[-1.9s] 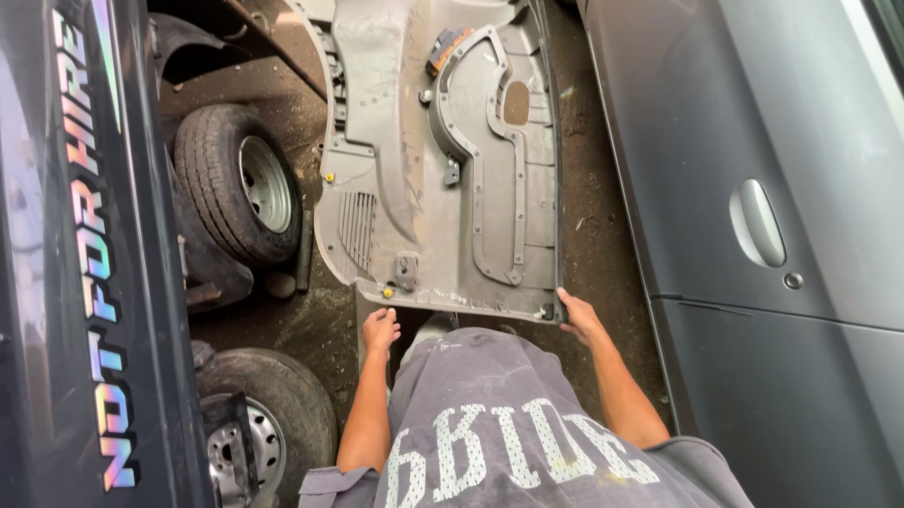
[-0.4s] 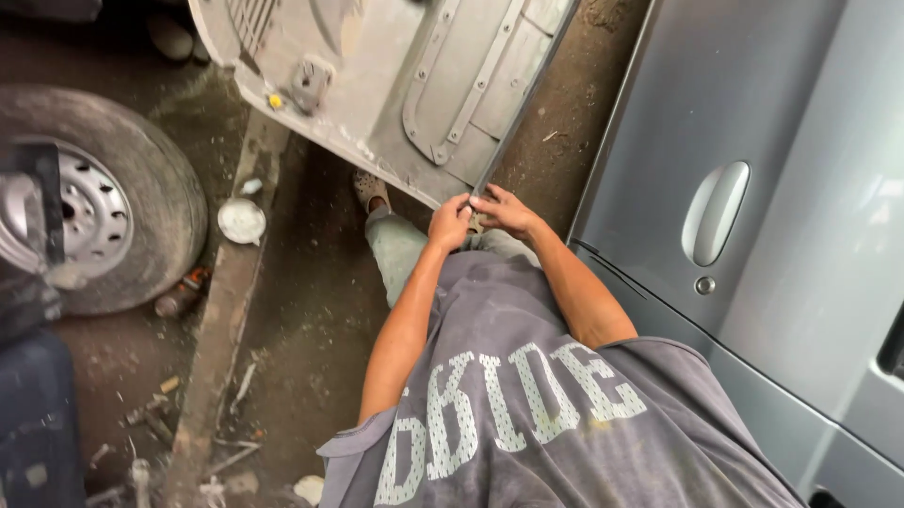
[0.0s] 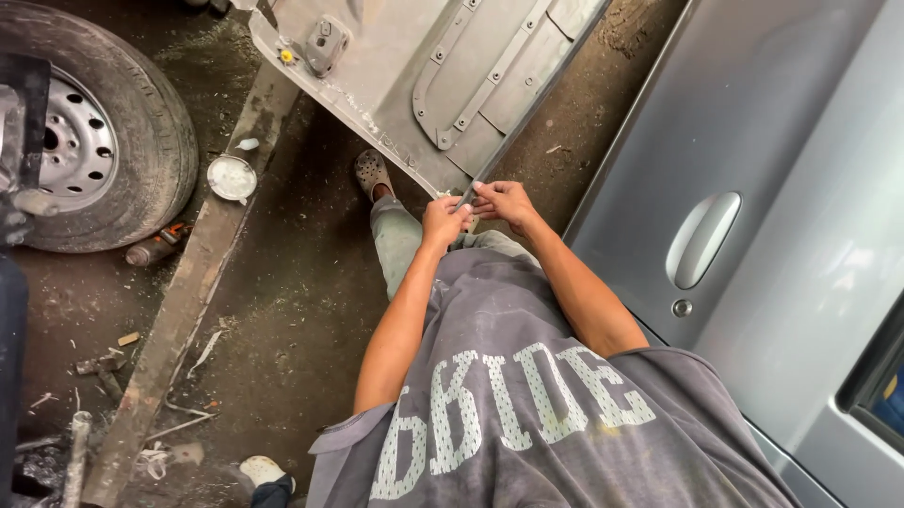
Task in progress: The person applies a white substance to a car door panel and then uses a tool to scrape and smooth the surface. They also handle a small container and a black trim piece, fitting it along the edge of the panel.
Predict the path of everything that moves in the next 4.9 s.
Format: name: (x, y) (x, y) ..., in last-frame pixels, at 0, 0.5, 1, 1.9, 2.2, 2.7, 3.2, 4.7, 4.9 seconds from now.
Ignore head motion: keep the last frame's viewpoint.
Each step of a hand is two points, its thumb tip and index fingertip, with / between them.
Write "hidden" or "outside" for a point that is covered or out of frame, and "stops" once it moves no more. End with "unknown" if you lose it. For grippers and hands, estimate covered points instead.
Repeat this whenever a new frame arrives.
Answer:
black rubber trim strip: (538, 96) (564, 65) outside (556, 58) (551, 66) (553, 66) (550, 69) (534, 70) (539, 68)
left hand: (467, 205)/(466, 197) (478, 185)/(475, 185) (472, 163)/(465, 174) (467, 185)/(461, 185) (472, 190)/(473, 210) (470, 193)/(468, 216) (466, 208)/(468, 202) (453, 204)/(465, 197) (451, 199)/(466, 196)
right hand: (475, 185)/(476, 195) (483, 172)/(488, 186) (483, 151)/(486, 169) (486, 151)/(490, 163) (477, 161)/(482, 163) (477, 164)/(487, 166) (468, 182)/(482, 181) (471, 187)/(483, 186) (469, 187)/(487, 179)

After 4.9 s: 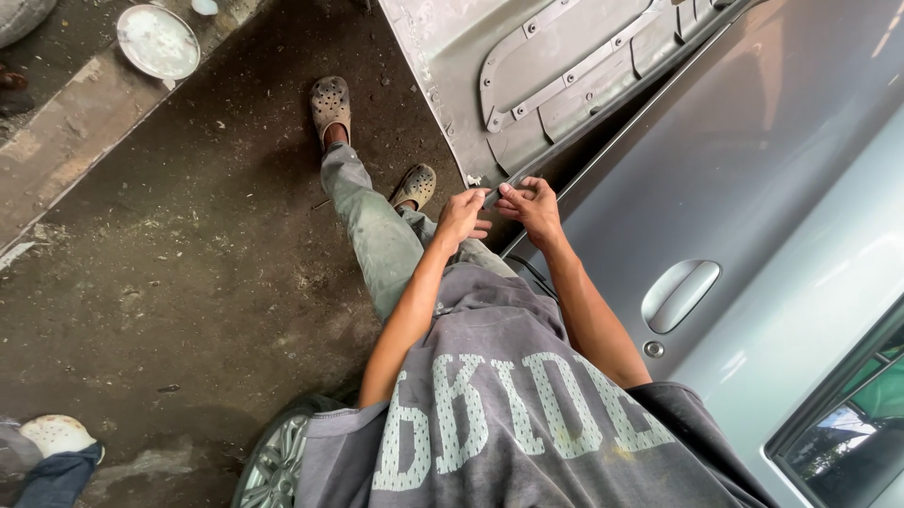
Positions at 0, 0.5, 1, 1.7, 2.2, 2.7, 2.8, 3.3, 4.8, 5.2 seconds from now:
black rubber trim strip: (630, 96) (631, 92) (632, 94) (628, 91) (627, 95) (622, 96) (624, 96) (632, 95) (634, 59) (630, 60)
left hand: (480, 190)/(489, 189) (496, 201)/(505, 194) (499, 202)/(505, 197) (477, 193)/(483, 182) (489, 202)/(486, 189) stops
right hand: (506, 184)/(519, 180) (519, 183)/(518, 191) (518, 185)/(510, 187) (507, 187)/(518, 184) (501, 185)/(522, 171) (501, 185)/(514, 168) (501, 185)/(506, 169) (501, 182)/(500, 179) (502, 190)/(499, 172) (500, 196)/(496, 181)

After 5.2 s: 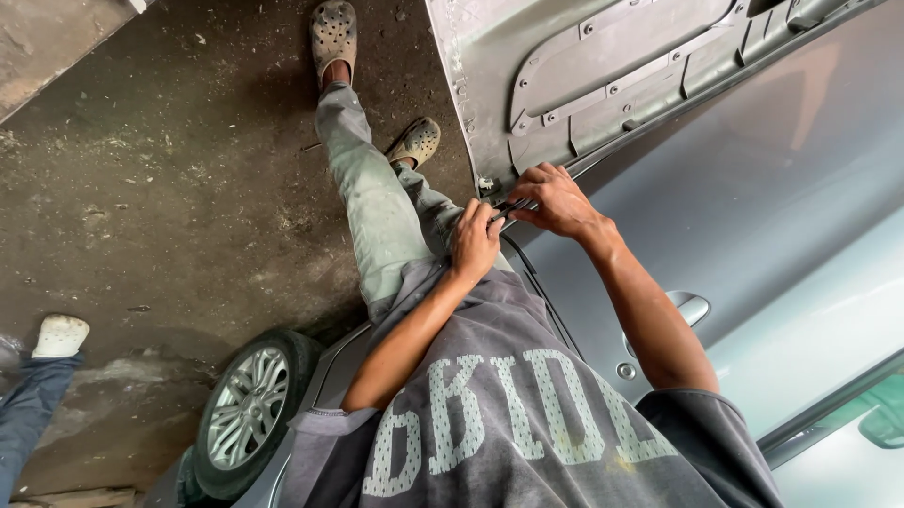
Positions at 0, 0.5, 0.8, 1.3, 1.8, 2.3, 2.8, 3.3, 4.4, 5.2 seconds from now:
black rubber trim strip: (688, 107) (689, 106) (687, 109) (700, 108) (716, 104) (748, 121) (764, 120) (758, 124) (760, 121) (759, 108)
left hand: (502, 220)/(494, 216) (500, 218)/(500, 204) (498, 216)/(499, 202) (501, 223)/(496, 216) (499, 230)/(498, 230) (505, 227)/(503, 226) (510, 230)/(507, 230) (510, 228)/(506, 228) stops
right hand: (513, 220)/(512, 202) (512, 218)/(509, 198) (508, 220)/(507, 200) (517, 206)/(510, 193) (503, 216)/(514, 212) (505, 209)/(521, 210) (515, 199)/(523, 206) (516, 212)/(512, 215) (524, 211)/(515, 188) (521, 218)/(515, 209)

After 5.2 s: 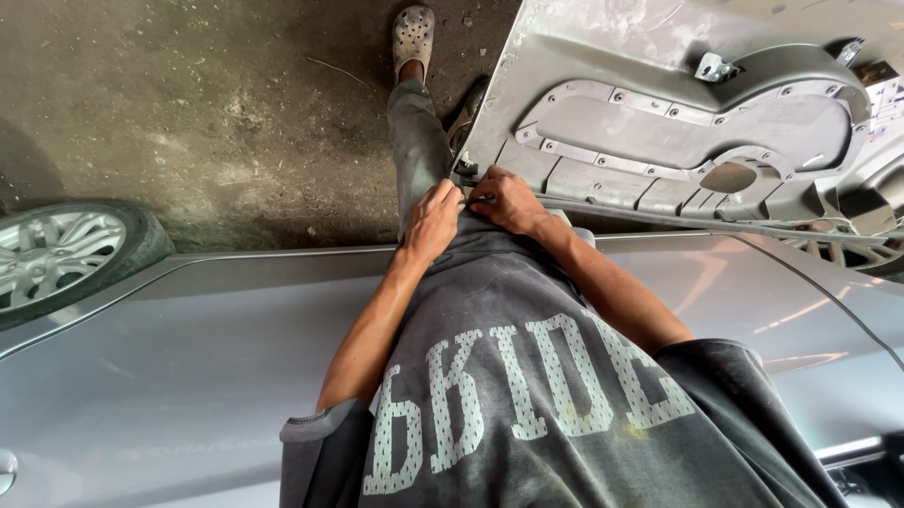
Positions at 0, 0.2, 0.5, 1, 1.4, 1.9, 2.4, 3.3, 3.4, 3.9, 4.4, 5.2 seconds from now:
black rubber trim strip: (692, 223) (692, 226) (692, 224) (694, 204) (695, 189) (694, 186) (689, 192) (676, 198) stops
left hand: (462, 206)/(458, 201) (461, 206)/(457, 200) (462, 200)/(459, 192) (463, 190)/(461, 176) (459, 186)/(457, 178) (459, 184)/(456, 176) (462, 180)/(453, 160) stops
right hand: (474, 210)/(473, 199) (475, 208)/(472, 197) (477, 207)/(480, 183) (471, 193)/(483, 175) (468, 190)/(482, 182) (468, 188)/(486, 176) (466, 185)/(475, 173) (467, 190)/(472, 178) (467, 188)/(470, 178) (468, 187)/(482, 159) (467, 189)/(472, 151) (468, 186)/(471, 145)

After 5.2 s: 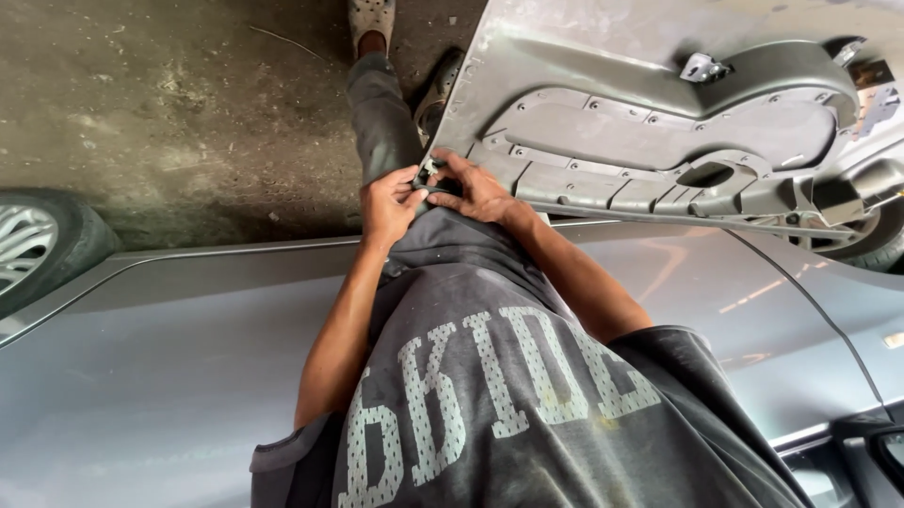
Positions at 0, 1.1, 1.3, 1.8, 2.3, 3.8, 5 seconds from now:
black rubber trim strip: (657, 219) (684, 232) (674, 233) (684, 233) (686, 227) (653, 217) (617, 204)
left hand: (424, 192)/(417, 167) (435, 193)/(426, 188) (436, 195)/(430, 187) (438, 198)/(430, 188) (437, 195)/(442, 184) (428, 196)/(437, 173) (409, 176)/(410, 160)
right hand: (433, 201)/(435, 152) (462, 204)/(473, 189) (459, 206)/(471, 192) (461, 209)/(472, 196) (465, 204)/(475, 191) (469, 202)/(491, 178) (475, 183)/(478, 182)

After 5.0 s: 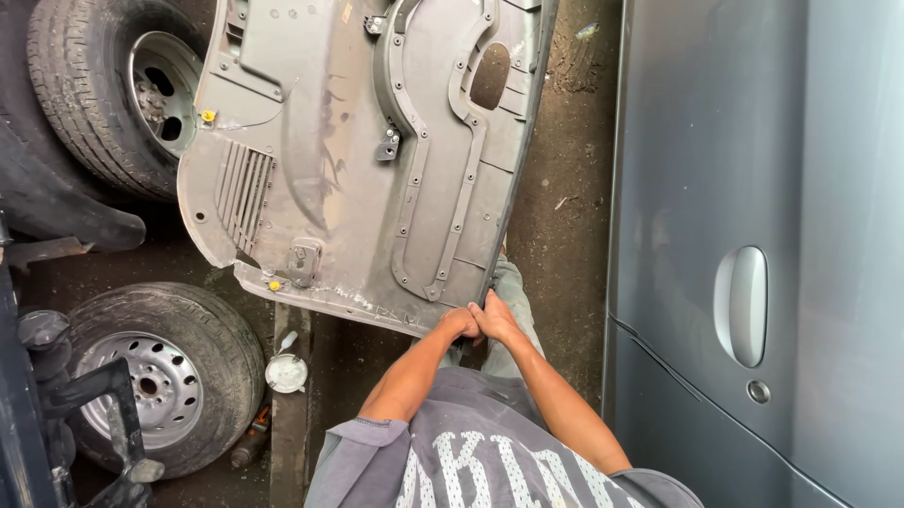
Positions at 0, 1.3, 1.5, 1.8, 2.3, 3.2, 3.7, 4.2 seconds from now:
black rubber trim strip: (525, 141) (493, 251) (483, 265) (474, 292) (464, 324) (452, 350) (453, 358) (450, 357)
left hand: (475, 344)/(471, 336) (470, 341)/(464, 319) (462, 342)/(459, 320) (442, 352)/(446, 339) (452, 336)/(451, 333) (437, 363)/(432, 360) stops
right hand: (470, 305)/(483, 292) (476, 351)/(471, 324) (476, 347)/(463, 331) (471, 351)/(462, 339) (452, 333)/(460, 330) (450, 338)/(457, 334) unknown

